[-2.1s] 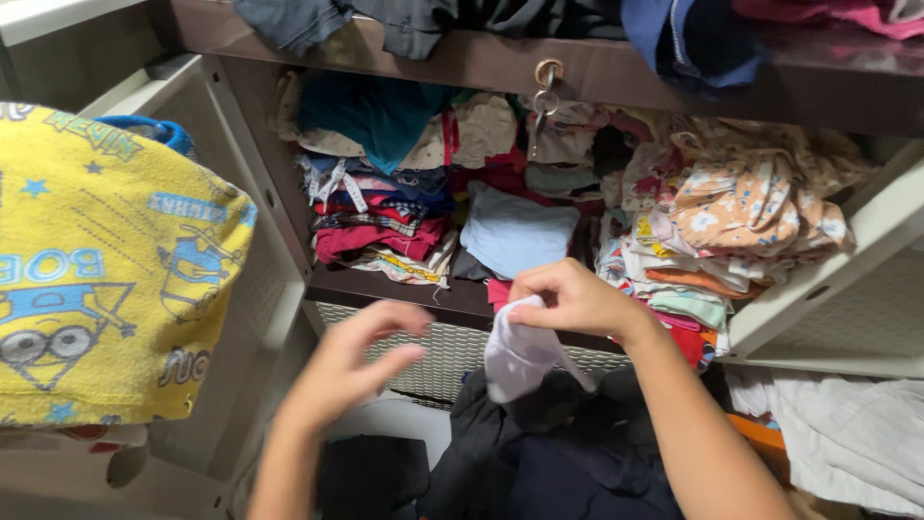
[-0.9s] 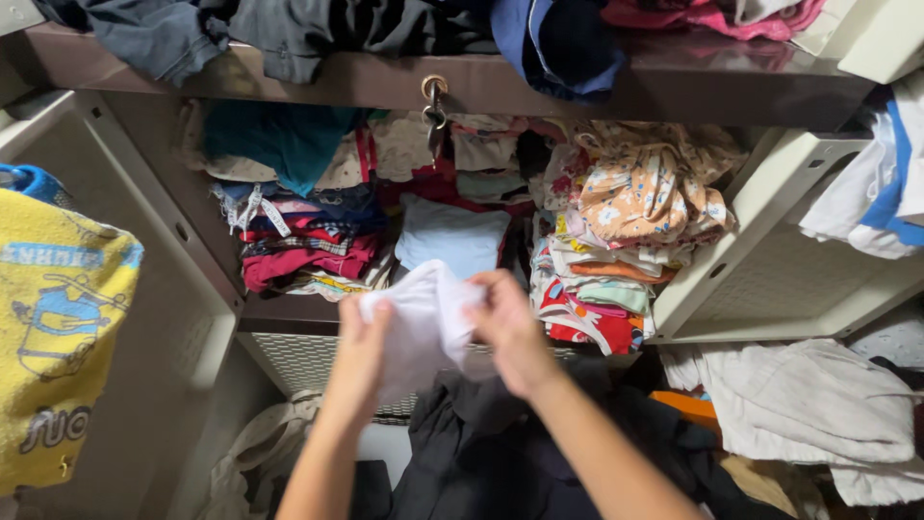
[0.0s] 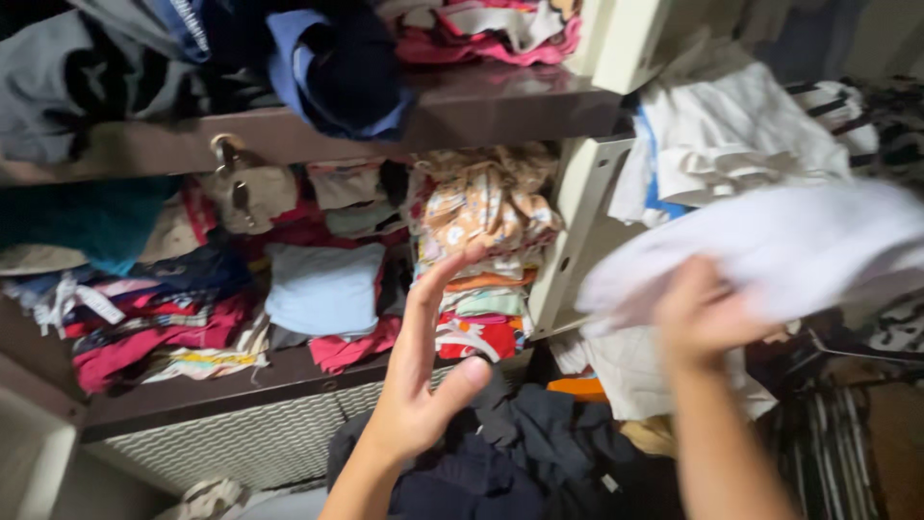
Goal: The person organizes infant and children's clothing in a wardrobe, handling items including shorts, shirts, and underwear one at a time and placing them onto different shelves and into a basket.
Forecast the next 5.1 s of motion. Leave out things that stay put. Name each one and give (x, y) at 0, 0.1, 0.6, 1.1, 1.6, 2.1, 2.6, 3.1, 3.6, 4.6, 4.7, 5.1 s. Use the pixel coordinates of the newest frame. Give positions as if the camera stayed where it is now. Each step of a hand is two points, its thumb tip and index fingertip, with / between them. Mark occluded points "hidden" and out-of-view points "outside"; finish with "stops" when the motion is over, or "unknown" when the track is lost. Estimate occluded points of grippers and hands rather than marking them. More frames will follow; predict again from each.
small white garment: (765, 253) (797, 183) (701, 122) (718, 150) (706, 145) stops
cream patterned bra: (209, 501) (209, 501) (209, 501) (209, 501) (209, 501) (209, 501) outside outside (327, 390) (851, 253) (863, 229) (858, 152)
left hand: (488, 367)/(463, 256) (487, 354)/(468, 264) (493, 298)/(515, 275) (476, 312)/(502, 295) (322, 398)/(334, 369) outside outside outside (356, 401)/(308, 370) (727, 333)/(727, 318) (730, 324)/(732, 310) (713, 326)/(710, 313)
right hand: (675, 247)/(701, 208) (804, 168)/(853, 121) (706, 83)/(718, 56) (692, 79)/(703, 78) (438, 261)/(429, 272) outside outside (211, 505)/(192, 501) (386, 410)/(388, 350) (846, 275)/(820, 265) (855, 253)/(840, 237) (831, 196)/(837, 187)

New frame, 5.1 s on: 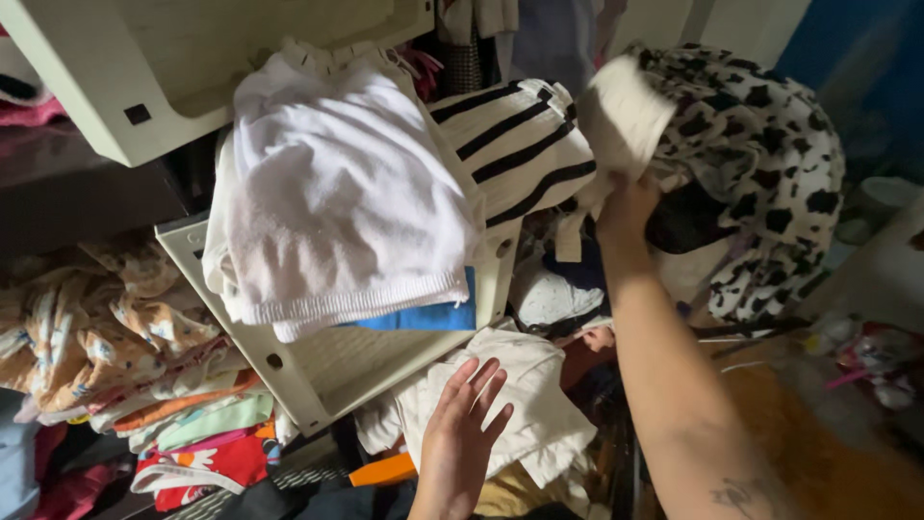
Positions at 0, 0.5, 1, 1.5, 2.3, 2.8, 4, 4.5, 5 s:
cream patterned bra: (624, 123) (564, 231) hidden hidden hidden hidden hidden hidden hidden
left hand: (465, 388)/(475, 361) (414, 406)/(429, 378) outside/(127, 515) outside outside outside outside outside outside
right hand: (616, 174)/(620, 162) (582, 245)/(596, 238) outside outside outside outside outside outside outside

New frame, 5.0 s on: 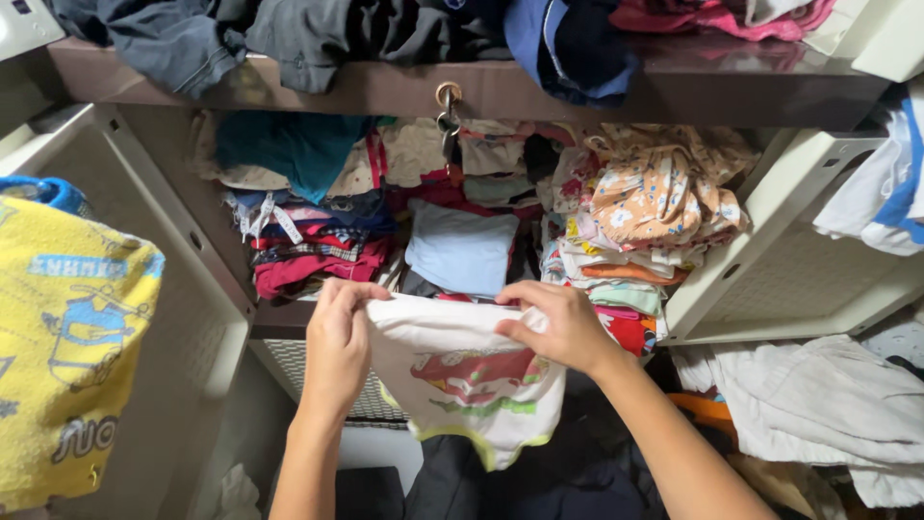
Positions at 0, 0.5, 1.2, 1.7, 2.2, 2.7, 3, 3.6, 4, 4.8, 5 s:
white tank top with red car print and lime trim: (469, 373) (422, 359) (441, 372) (442, 364) (420, 382) (347, 417) (416, 410) (369, 383) (375, 390) (390, 336) (397, 341)
left hand: (358, 305)/(380, 295) (329, 336)/(361, 309) (326, 352)/(350, 336) (358, 352)/(345, 345) (310, 345)/(301, 333) (363, 343)/(357, 332) (396, 328)/(388, 317) (373, 295)/(365, 286) (333, 291)/(330, 284) (254, 296)/(258, 291) (263, 287)/(266, 283)
right hand: (503, 318)/(509, 303) (523, 323)/(512, 314) (545, 319)/(508, 315) (543, 317)/(512, 313) (543, 326)/(523, 319) (460, 375)/(446, 349) (418, 403)/(424, 354) (420, 443)/(410, 390) (434, 431)/(429, 402) (534, 291)/(542, 284) (534, 298)/(546, 297)

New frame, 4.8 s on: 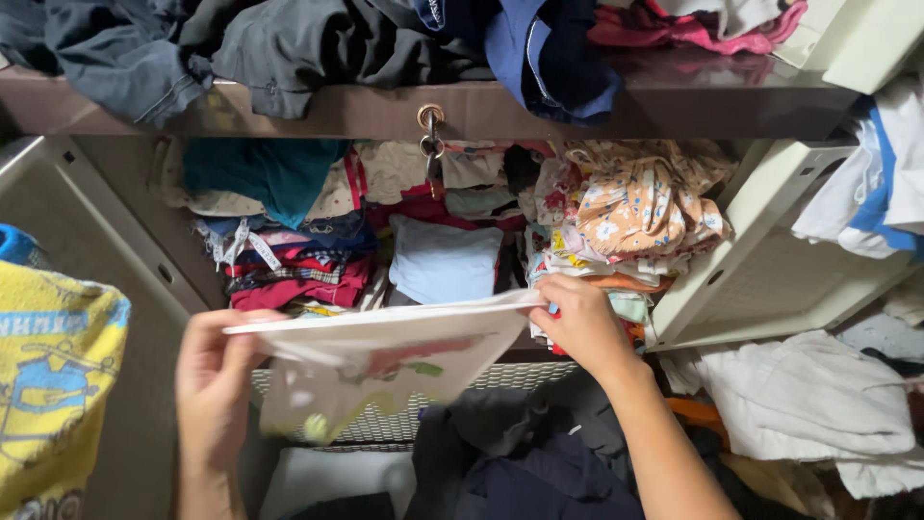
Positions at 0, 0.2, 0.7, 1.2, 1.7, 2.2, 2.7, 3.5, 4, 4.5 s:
white tank top with red car print and lime trim: (390, 364) (395, 367) (376, 365) (411, 403) (408, 383) (374, 379) (378, 349) (386, 380) (354, 377) (352, 279)
left hand: (247, 336)/(251, 330) (254, 324)/(257, 319) (204, 311)/(206, 303) (322, 326)/(345, 311) (398, 322)/(422, 308) (315, 382)/(346, 354) (258, 402)/(250, 384) (314, 376)/(280, 345) (338, 312)/(328, 258) (125, 429)/(116, 388)
right hand: (532, 307)/(539, 300) (531, 313)/(543, 311) (516, 292)/(528, 286) (488, 279)/(475, 251) (484, 299)/(447, 307) (483, 299)/(464, 261) (476, 300)/(469, 247) (440, 292)/(412, 298) (398, 379)/(382, 353) (198, 344)/(190, 323)

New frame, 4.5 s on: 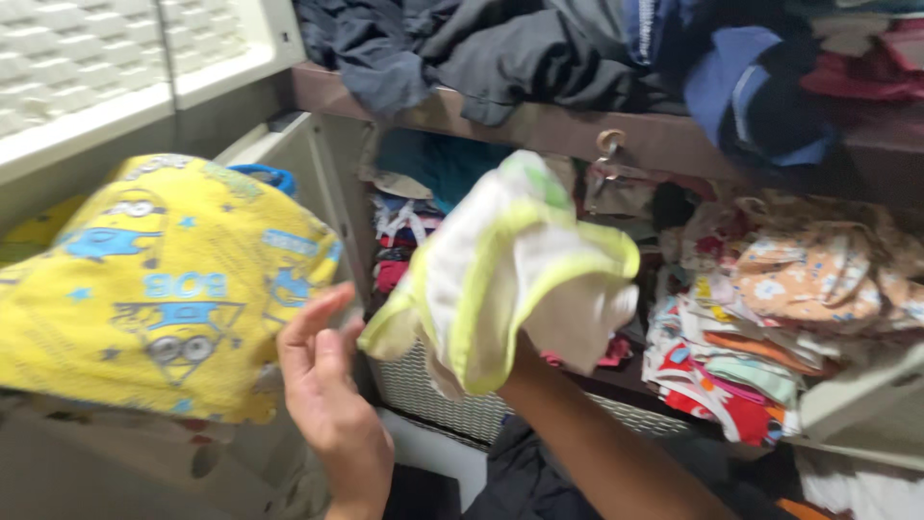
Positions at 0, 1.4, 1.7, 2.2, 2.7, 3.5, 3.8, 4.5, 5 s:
white tank top with red car print and lime trim: (505, 274) (253, 276) stops
dark gray shorts with teal panels: (426, 494) hidden hidden (453, 392) (476, 394) (519, 360) (555, 390) (537, 370) (542, 368)
left hand: (330, 336)/(330, 304) (424, 450)/(418, 436) (429, 441)/(424, 426) (436, 391)/(431, 376) (451, 342)/(454, 324) (462, 302)/(472, 296) (560, 332)/(562, 298) (514, 343)/(522, 317) (483, 319)/(483, 309)
right hand: (374, 291)/(371, 273) (363, 330)/(351, 316) (415, 343)/(410, 334) (450, 382)/(440, 364) (499, 353)/(497, 351) (576, 312)/(586, 282) (573, 339)/(550, 308) (589, 375)/(607, 361) (635, 337)/(631, 331)

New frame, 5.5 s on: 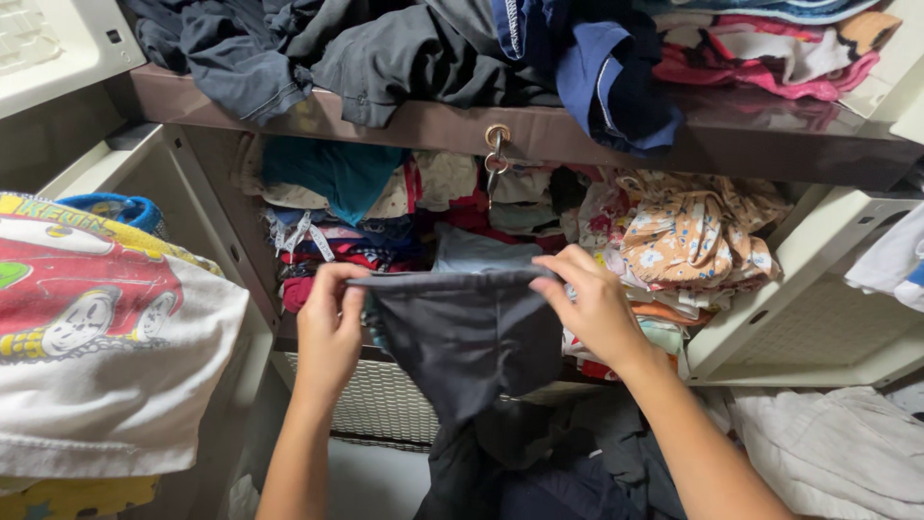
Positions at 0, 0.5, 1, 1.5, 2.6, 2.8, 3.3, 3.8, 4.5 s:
dark gray shorts with teal panels: (459, 335) (439, 380) (442, 333) (483, 359) (524, 361) (508, 334) (481, 270) (475, 233) (336, 169)
left hand: (360, 283)/(362, 274) (495, 317)/(511, 293) (426, 287)/(443, 267) (371, 328)/(397, 314) (517, 298)/(513, 236) (493, 279)/(479, 227) (469, 286)/(439, 229) (410, 328)/(392, 287) (282, 380)/(283, 361)
right hand: (532, 291)/(536, 261) (543, 310)/(521, 288) (464, 377)/(463, 341) (548, 313)/(539, 316) (514, 280)/(534, 227) (527, 281)/(523, 247) (481, 354)/(486, 329) (421, 229)/(418, 225) (279, 225)/(270, 201)

